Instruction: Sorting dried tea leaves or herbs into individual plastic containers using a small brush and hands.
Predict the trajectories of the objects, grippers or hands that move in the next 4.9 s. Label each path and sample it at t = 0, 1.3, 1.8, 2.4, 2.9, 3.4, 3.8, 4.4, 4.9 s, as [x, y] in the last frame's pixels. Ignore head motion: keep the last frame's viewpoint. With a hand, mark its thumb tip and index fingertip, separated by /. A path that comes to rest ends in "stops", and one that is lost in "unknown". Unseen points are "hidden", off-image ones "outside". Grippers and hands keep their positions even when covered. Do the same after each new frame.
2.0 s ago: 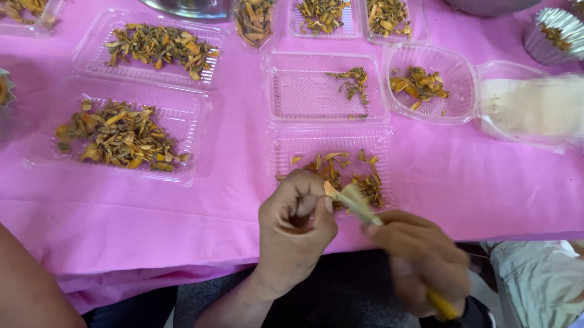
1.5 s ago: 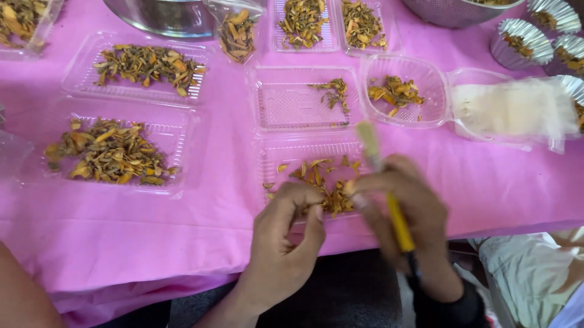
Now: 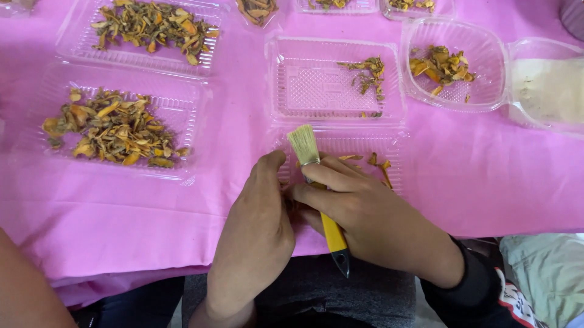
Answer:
yellow-handled paintbrush: [323, 202] [400, 211] [385, 223] [412, 276] [390, 275] [423, 273] [414, 256] [409, 254] [404, 249]
pale dried herb sliver: hidden [348, 203] [337, 209] [321, 200] [317, 198] [318, 197] [318, 199] [339, 213] [370, 231]
left hand: [282, 203]/[286, 155] [345, 208]/[345, 215] [333, 215]/[326, 223] [325, 204]/[317, 217] [323, 206]/[319, 213] [317, 204]/[317, 210] [321, 203]/[318, 213] [340, 217]/[344, 226] [361, 236]/[363, 245]
right hand: [299, 211]/[296, 206] [357, 207]/[358, 201] [348, 214]/[348, 190] [382, 261]/[388, 246] [365, 269]/[371, 254] [384, 250]/[393, 234] [378, 240]/[378, 227] [374, 233]/[372, 219] [374, 244]/[378, 240]

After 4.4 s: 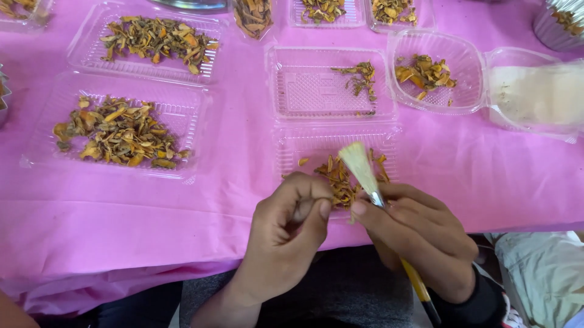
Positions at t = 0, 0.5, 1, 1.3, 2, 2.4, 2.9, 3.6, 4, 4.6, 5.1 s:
yellow-handled paintbrush: [394, 237] [393, 238] [405, 241] [404, 241] [391, 223] [388, 222] [380, 257] [362, 254] [382, 255] [502, 107] [466, 132]
pale dried herb sliver: [330, 202] [360, 221] [375, 228] [373, 223] [355, 205] [343, 204] [329, 196] [309, 185] [317, 192] [463, 87] hidden
left hand: [331, 206]/[335, 215] [350, 222]/[353, 232] [364, 238]/[363, 242] [365, 235]/[360, 244] [349, 213]/[351, 222] [341, 211]/[338, 217] [324, 195]/[323, 196] [311, 191]/[314, 188] [319, 198]/[319, 198] [292, 184]/[293, 169] [282, 201]/[284, 152]
right hand: [363, 219]/[360, 206] [366, 235]/[368, 229] [376, 247]/[380, 238] [375, 247]/[372, 235] [357, 214]/[358, 210] [355, 209]/[354, 201] [375, 262]/[371, 237] [360, 239]/[342, 243] [397, 272]/[373, 239] [475, 92]/[464, 100] [497, 316]/[467, 300]

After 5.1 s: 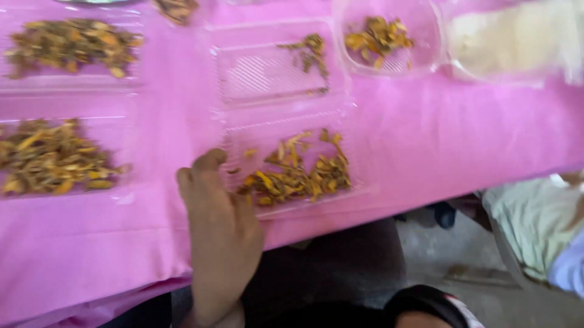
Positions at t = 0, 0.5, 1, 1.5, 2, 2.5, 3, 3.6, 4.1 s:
yellow-handled paintbrush: [413, 110] [385, 138] [360, 162] [361, 161] [355, 176] [342, 182] [356, 246] [363, 249] [371, 253]
dried orange herb slice: hidden hidden hidden hidden [300, 184] [287, 181] [283, 185] stops
left hand: [235, 209]/[229, 157] [231, 204]/[236, 157] [234, 208]/[245, 159] [253, 196]/[253, 157] [294, 197]/[298, 189] [287, 206]/[284, 212] [281, 194]/[284, 198] stops
right hand: [473, 285]/[444, 273] [333, 273]/[326, 265] [326, 189]/[309, 177] [331, 177]/[321, 175] [317, 190]/[308, 183] [312, 188]/[296, 172] [364, 253]/[347, 222] [373, 245]/[349, 229] [367, 240]/[338, 237]

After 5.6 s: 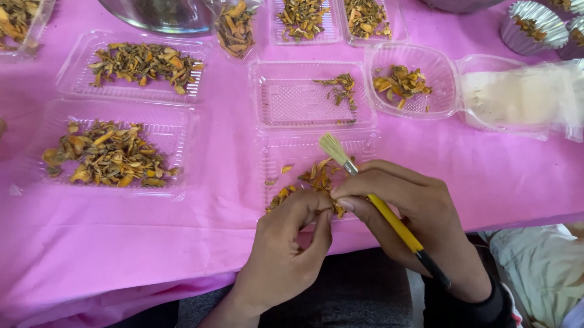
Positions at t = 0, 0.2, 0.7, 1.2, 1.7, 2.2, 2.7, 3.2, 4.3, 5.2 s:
yellow-handled paintbrush: [383, 209] [376, 202] [366, 207] [418, 257] [396, 257] [386, 261] [393, 215] [453, 98] [361, 187] [369, 189]
dried orange herb slice: [334, 201] [330, 203] [329, 205] [320, 192] [321, 194] [314, 194] [341, 207] [422, 80] hidden hidden
left hand: [325, 215]/[330, 218] [323, 211]/[329, 214] [325, 216]/[321, 226] [319, 215]/[328, 210] [319, 209]/[322, 211] [317, 208]/[317, 213] [332, 217]/[335, 216] [271, 193]/[277, 185] [300, 199]/[305, 195] [319, 210]/[321, 201]
right hand: [347, 199]/[337, 198] [338, 197]/[328, 196] [333, 196]/[326, 192] [392, 234]/[375, 218] [395, 248]/[388, 228] [381, 248]/[369, 238] [352, 207]/[352, 200] [438, 83]/[421, 83] [354, 194]/[343, 204] [362, 196]/[343, 189]

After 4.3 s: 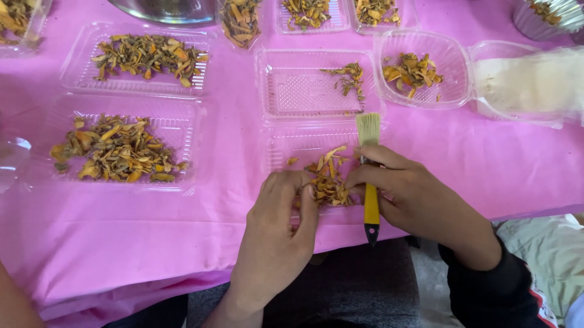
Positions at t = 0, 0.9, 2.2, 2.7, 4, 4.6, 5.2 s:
yellow-handled paintbrush: [370, 180] [379, 182] [376, 190] [362, 193] [361, 260] [365, 260] [395, 233]
yellowish dried herb strip: hidden hidden [341, 191] [326, 190] [302, 194] [302, 192] [311, 193]
left hand: [310, 194]/[314, 189] [329, 204]/[330, 195] [336, 221]/[340, 216] [320, 200]/[321, 197] [304, 206]/[305, 208] stops
right hand: [363, 187]/[352, 198] [371, 189]/[352, 183] [346, 189]/[346, 188] [329, 192]/[329, 191] [352, 245]/[345, 235] [349, 230]/[344, 244] [367, 210]/[354, 186]

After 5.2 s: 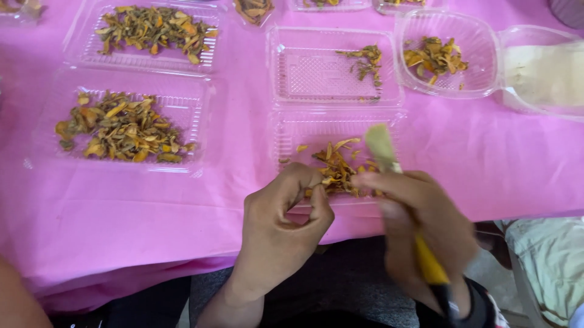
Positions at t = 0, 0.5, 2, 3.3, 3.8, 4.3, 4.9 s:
yellow-handled paintbrush: [414, 228] [383, 209] [418, 252] [388, 260] [382, 200] [523, 61] [396, 173]
yellowish dried herb strip: [326, 181] [341, 184] [323, 173] [319, 178] [325, 182] [471, 47] hidden
left hand: [318, 195]/[319, 201] [317, 182]/[320, 189] [319, 192]/[324, 192] [317, 193]/[317, 199] [324, 197]/[327, 198] [288, 175]/[291, 161] [292, 177]/[303, 173]
right hand: [386, 203]/[372, 177] [356, 194]/[354, 185] [400, 230]/[376, 206] [388, 272]/[375, 243] [330, 193]/[335, 180] [482, 49]/[483, 58] [366, 194]/[359, 180]

